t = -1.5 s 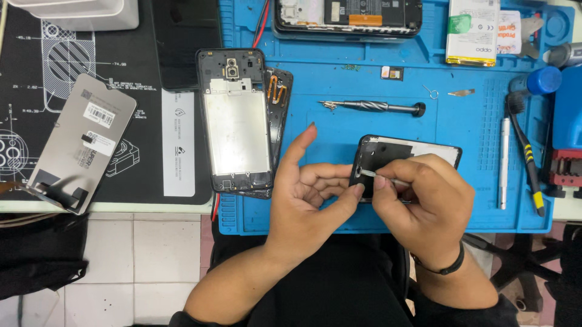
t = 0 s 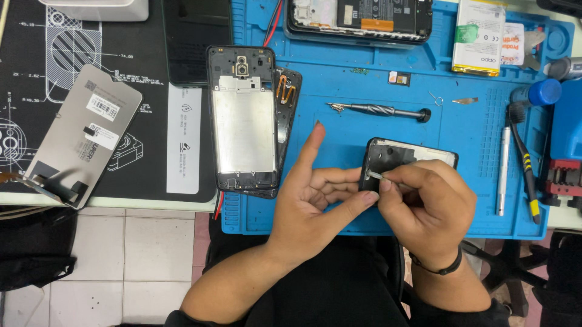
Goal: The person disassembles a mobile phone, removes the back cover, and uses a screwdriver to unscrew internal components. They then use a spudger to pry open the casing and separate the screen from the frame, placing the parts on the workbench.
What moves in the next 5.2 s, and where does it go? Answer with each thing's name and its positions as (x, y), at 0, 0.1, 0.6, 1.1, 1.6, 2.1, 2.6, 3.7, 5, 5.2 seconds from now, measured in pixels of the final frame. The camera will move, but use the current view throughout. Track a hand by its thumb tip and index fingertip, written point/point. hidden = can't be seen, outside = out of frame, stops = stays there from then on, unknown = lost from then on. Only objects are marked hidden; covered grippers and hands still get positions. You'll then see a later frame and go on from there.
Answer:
black and silver phone frame: (409, 175) (409, 175) (411, 175) (410, 175) (410, 176) (412, 176) (441, 182) (468, 183) (409, 165) (407, 165)
small metal scraper blade: (377, 176) (378, 176) (379, 176) (381, 175) (377, 177) (381, 176) (516, 202) (555, 200) hidden hidden
left hand: (364, 201)/(317, 125) (365, 201)/(318, 125) (364, 201)/(320, 126) (364, 203)/(321, 127) (363, 202)/(318, 125) (363, 203)/(320, 125) (360, 199)/(313, 122) (359, 204)/(314, 126) (349, 176)/(309, 111) (346, 175)/(308, 112)
right hand: (383, 178)/(392, 175) (383, 178)/(393, 174) (384, 177)/(395, 175) (387, 176)/(399, 177) (381, 180)/(394, 179) (387, 176)/(399, 178) (530, 212)/(518, 205) (527, 219)/(534, 209) outside outside

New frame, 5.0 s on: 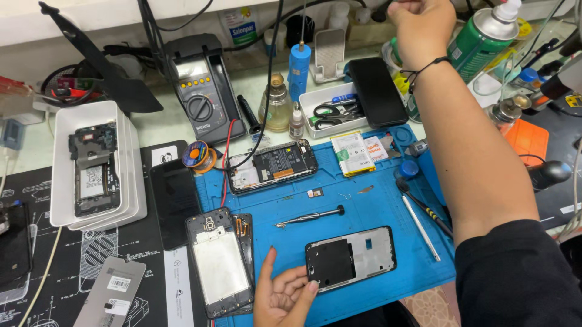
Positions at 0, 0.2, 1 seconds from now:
right hand: (392, 7)/(396, 4) (394, 2)/(398, 0) (346, 232)/(340, 198)

